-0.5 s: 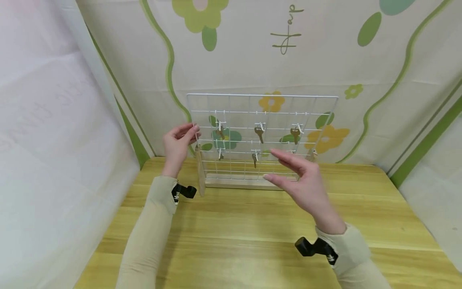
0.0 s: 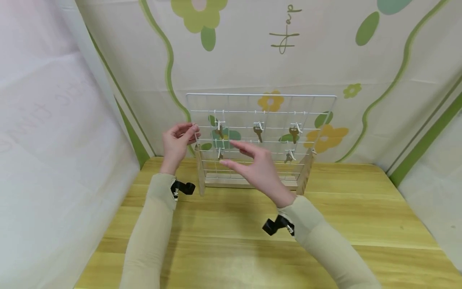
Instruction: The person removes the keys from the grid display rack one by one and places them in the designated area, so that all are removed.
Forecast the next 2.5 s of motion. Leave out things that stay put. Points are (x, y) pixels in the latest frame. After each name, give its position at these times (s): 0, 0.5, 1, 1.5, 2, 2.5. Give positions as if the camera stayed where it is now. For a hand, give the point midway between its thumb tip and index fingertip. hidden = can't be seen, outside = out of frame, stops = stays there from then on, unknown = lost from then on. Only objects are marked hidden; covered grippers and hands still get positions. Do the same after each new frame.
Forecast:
silver key on ring: (219, 132) (219, 132) (220, 130) (222, 135) (222, 138) (221, 150)
right hand: (226, 152) (219, 130) (220, 125) (220, 129) (221, 132) (221, 145)

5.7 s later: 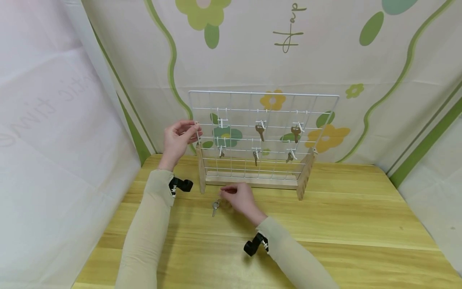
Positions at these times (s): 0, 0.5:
right hand: (219, 193) (242, 158)

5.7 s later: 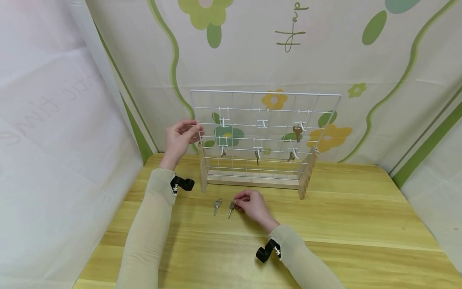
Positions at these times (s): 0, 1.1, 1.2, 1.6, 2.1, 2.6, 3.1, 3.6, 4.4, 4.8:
right hand: (234, 202) (234, 202) (234, 201) (240, 190) (277, 157) (304, 134) (300, 129) (301, 127) (307, 128) (311, 129)

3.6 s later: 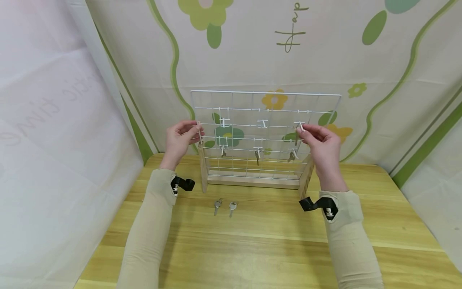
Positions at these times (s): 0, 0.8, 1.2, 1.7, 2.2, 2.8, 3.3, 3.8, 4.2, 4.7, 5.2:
silver key on ring: (298, 134) (303, 136) (304, 138) (295, 150) (265, 178) (246, 206) stops
right hand: (301, 127) (307, 128) (311, 130) (302, 143) (269, 173) (247, 201) (244, 203) (243, 204) (239, 193) (226, 156) (222, 151)

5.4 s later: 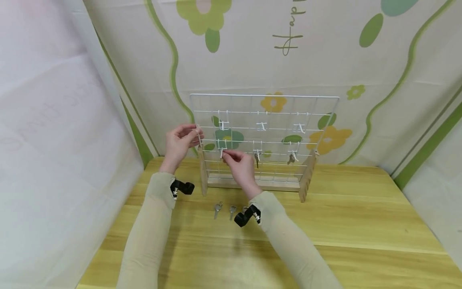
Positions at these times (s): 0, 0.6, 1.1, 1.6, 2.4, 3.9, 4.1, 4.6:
silver key on ring: (223, 157) (224, 160) (228, 163) (240, 173) (257, 201) (258, 212) stops
right hand: (222, 153) (222, 156) (225, 158) (239, 168) (261, 195) (258, 207) stops

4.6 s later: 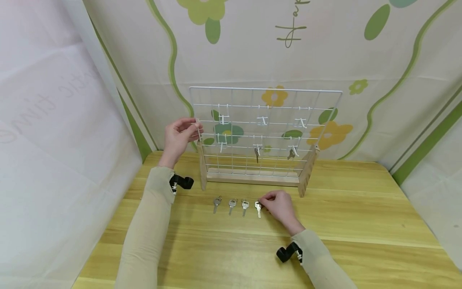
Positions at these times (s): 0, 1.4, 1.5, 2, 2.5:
right hand: (261, 202) (263, 187) (264, 181) (263, 157) (260, 150)

